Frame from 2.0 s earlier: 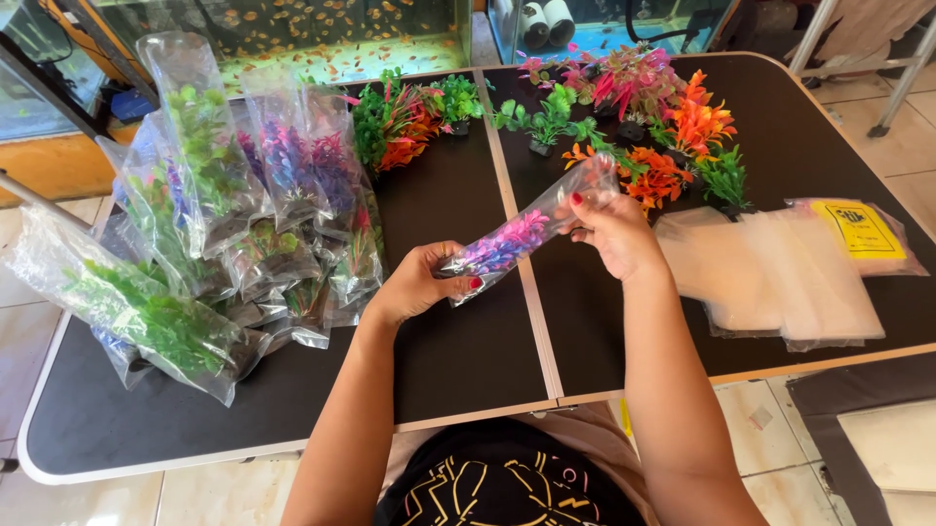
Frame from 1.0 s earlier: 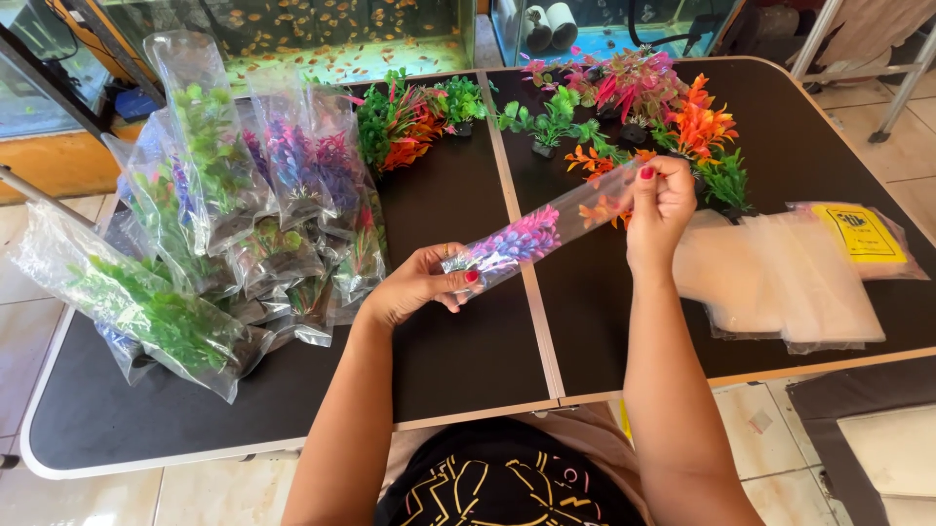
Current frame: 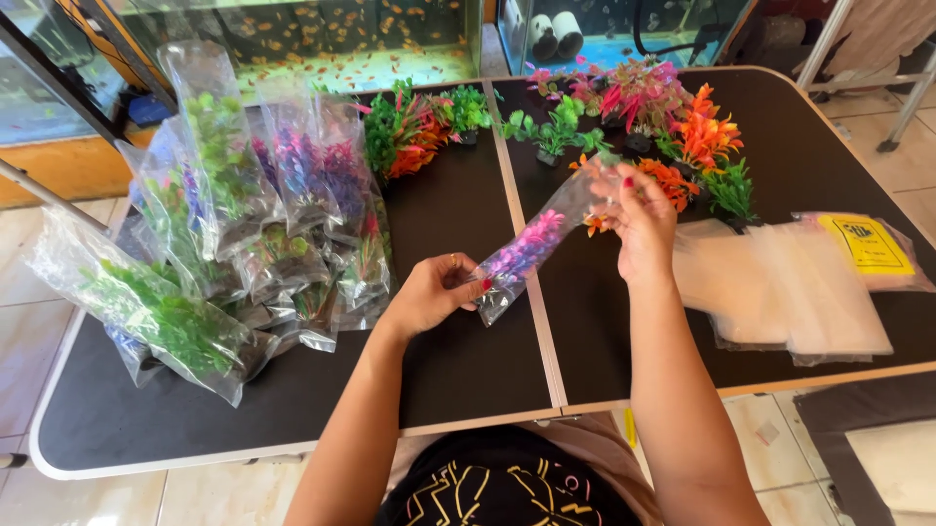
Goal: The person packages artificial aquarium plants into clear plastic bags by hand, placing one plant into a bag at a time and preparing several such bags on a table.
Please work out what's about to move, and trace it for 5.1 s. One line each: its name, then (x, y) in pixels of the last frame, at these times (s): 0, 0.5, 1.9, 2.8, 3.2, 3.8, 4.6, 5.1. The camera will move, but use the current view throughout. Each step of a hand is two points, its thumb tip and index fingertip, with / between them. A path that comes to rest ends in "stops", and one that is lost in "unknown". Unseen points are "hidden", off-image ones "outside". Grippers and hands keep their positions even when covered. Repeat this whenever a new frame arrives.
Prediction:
bagged pink and purple plant: (535, 241) (428, 242) (406, 211) (415, 244) stops
long clear plastic bag: hidden hidden hidden hidden hidden (754, 288) (893, 279) (755, 243)
left hand: (492, 288)/(485, 280) (425, 291)/(405, 279) (474, 261)/(438, 227) (537, 326)/(544, 300) (533, 326)/(544, 301) stops
right hand: (627, 179)/(619, 168) (558, 222)/(551, 214) (530, 259)/(520, 254) (710, 310)/(720, 268) (751, 285)/(767, 265) (758, 296)/(746, 289) (919, 270)/(892, 285) (771, 263)/(758, 274)

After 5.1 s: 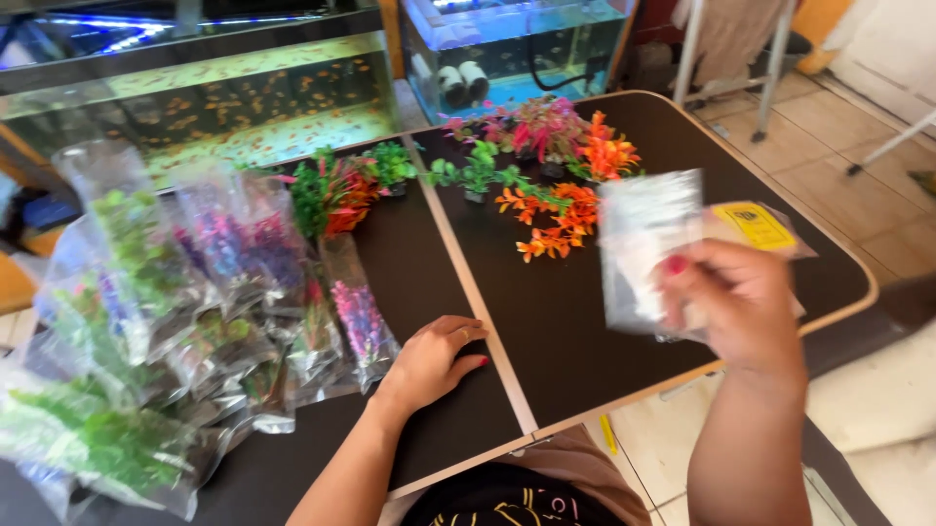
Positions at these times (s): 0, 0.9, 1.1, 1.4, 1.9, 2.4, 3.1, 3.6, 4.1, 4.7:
long clear plastic bag: (651, 251) (449, 351) (455, 362) (470, 364) (456, 367) (434, 364) (434, 348) (445, 322) (445, 336) (454, 313)
left hand: (480, 359)/(486, 336) (420, 292)/(412, 287) (439, 298)/(426, 304) (428, 293)/(433, 295) (426, 292)/(433, 298) (451, 312)/(435, 290) (422, 296)/(425, 301) (434, 298)/(419, 286) (442, 304)/(439, 315) (451, 316)/(445, 326)
right hand: (667, 266)/(660, 276) (436, 298)/(432, 298) (434, 294)/(430, 295) (437, 289)/(448, 297) (434, 291)/(449, 300) (439, 278)/(445, 287) (425, 318)/(421, 277) (434, 292)/(437, 304) (436, 283)/(432, 291) (445, 270)/(438, 268)

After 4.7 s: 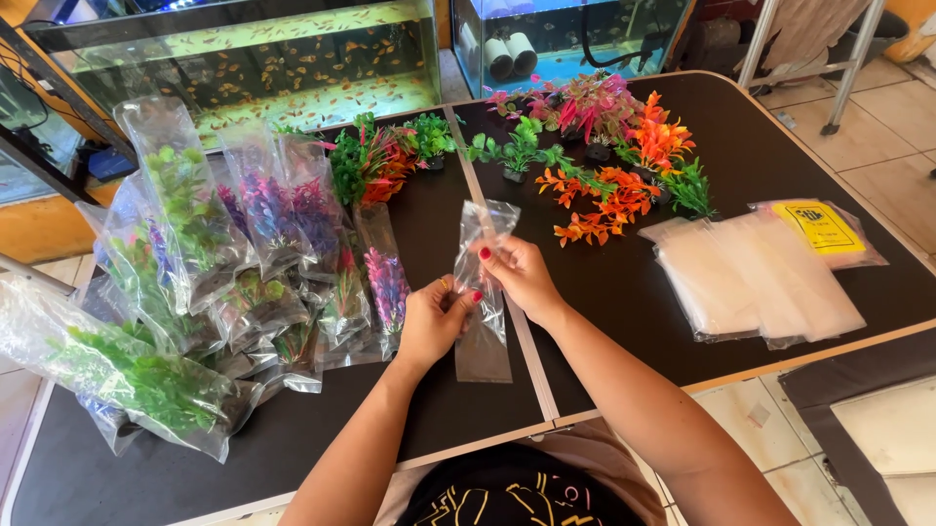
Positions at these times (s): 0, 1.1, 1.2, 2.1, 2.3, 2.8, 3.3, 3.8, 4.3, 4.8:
long clear plastic bag: (483, 292) (477, 277) (479, 283) (488, 258) (484, 277) (481, 311) (475, 341) (484, 346) stops
left hand: (479, 295)/(472, 305) (476, 297)/(457, 299) (481, 303)/(454, 298) (486, 311)/(481, 306) (467, 279)/(457, 265) (481, 292)/(463, 292) (471, 282)/(456, 287) (462, 276)/(457, 283) (469, 278)/(460, 274) (470, 281)/(467, 283)
right hand: (477, 248)/(470, 245) (458, 276)/(462, 262) (453, 274)/(457, 271) (477, 254)/(479, 256) (465, 275)/(469, 275) (466, 261)/(474, 270) (469, 258)/(468, 266) (472, 253)/(465, 259) (474, 253)/(474, 261) (478, 252)/(476, 237)

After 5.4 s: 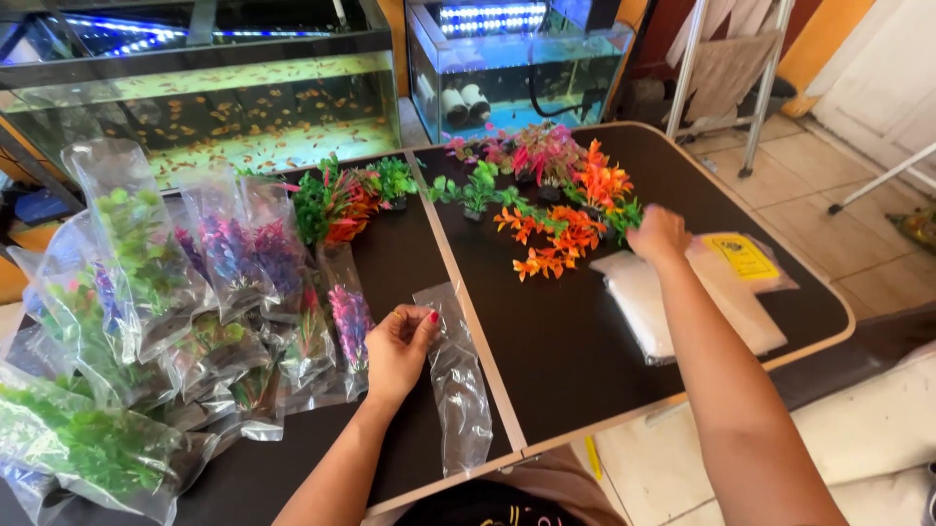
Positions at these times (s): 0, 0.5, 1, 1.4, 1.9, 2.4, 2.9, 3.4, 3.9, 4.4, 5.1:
tall green narrow-leaf plant: (622, 218) (626, 215) (676, 161) (718, 107) (671, 127) (588, 202) stops
sprawling green round-leaf plant: (477, 191) (477, 191) (477, 191) (477, 191) (477, 191) (477, 191) (477, 191) (461, 242) (470, 247) stops
pink and green round-leaf plant: (556, 150) (556, 150) (556, 150) (556, 150) (556, 150) (556, 150) (556, 150) (556, 150) (556, 150) (556, 150) (536, 165)
right hand: (623, 232)/(643, 216) (649, 227)/(650, 213) (712, 168)/(706, 165) (745, 138)/(744, 147) (684, 159)/(685, 161) (604, 239)/(597, 220) (491, 214)/(505, 167) (473, 248)/(468, 237) (490, 215)/(492, 218) (509, 187)/(520, 160) (533, 208)/(522, 201)

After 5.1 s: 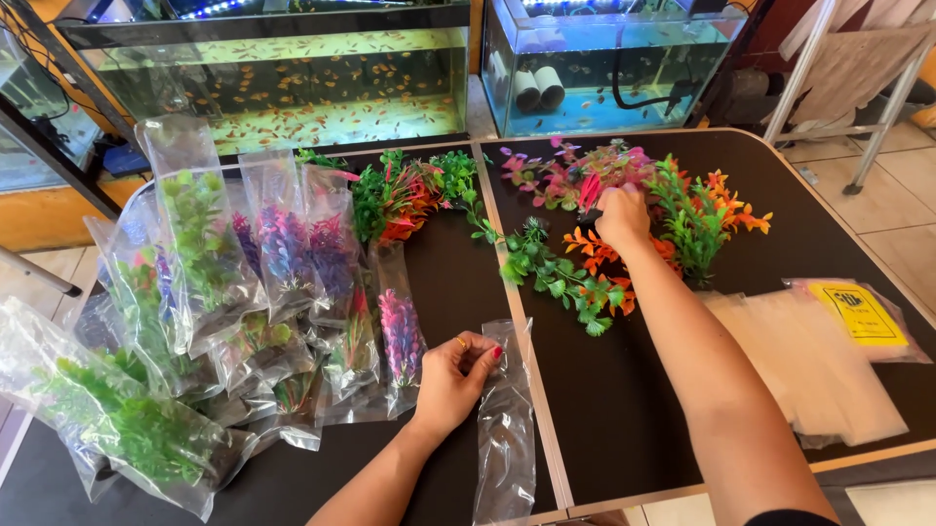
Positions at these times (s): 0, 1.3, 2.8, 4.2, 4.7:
pink and green round-leaf plant: (619, 169) (643, 180) (645, 189) stops
right hand: (612, 221)/(600, 212) (683, 156)/(683, 141) (485, 228)/(489, 206) (470, 217)/(468, 196) (476, 210)/(478, 204)

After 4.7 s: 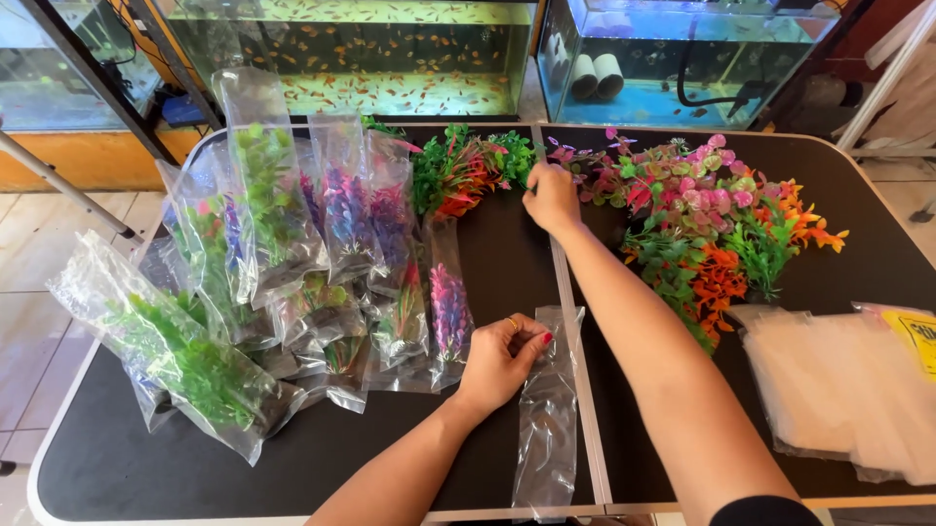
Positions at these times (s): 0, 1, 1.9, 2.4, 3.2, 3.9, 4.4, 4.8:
long clear plastic bag: (548, 409) (554, 406) (540, 390) (544, 397) (536, 406) (535, 416) (563, 428) (575, 427)
small bushy green plant: (510, 158) (656, 193) (640, 262) (648, 268) (609, 274) (589, 279) (553, 287) (542, 288)
left hand: (552, 336)/(547, 340) (547, 331)/(543, 331) (573, 318)/(553, 303) (571, 322)/(552, 306) (564, 318)/(552, 301) (558, 312)/(558, 309) (572, 323)/(566, 300) (561, 309)/(553, 319)
right hand: (528, 193)/(532, 186) (649, 220)/(625, 196) (589, 278)/(596, 258) (588, 283)/(603, 259) (586, 297)/(588, 296) (573, 306)/(584, 328) (566, 311)/(568, 281) (559, 322)/(566, 296)

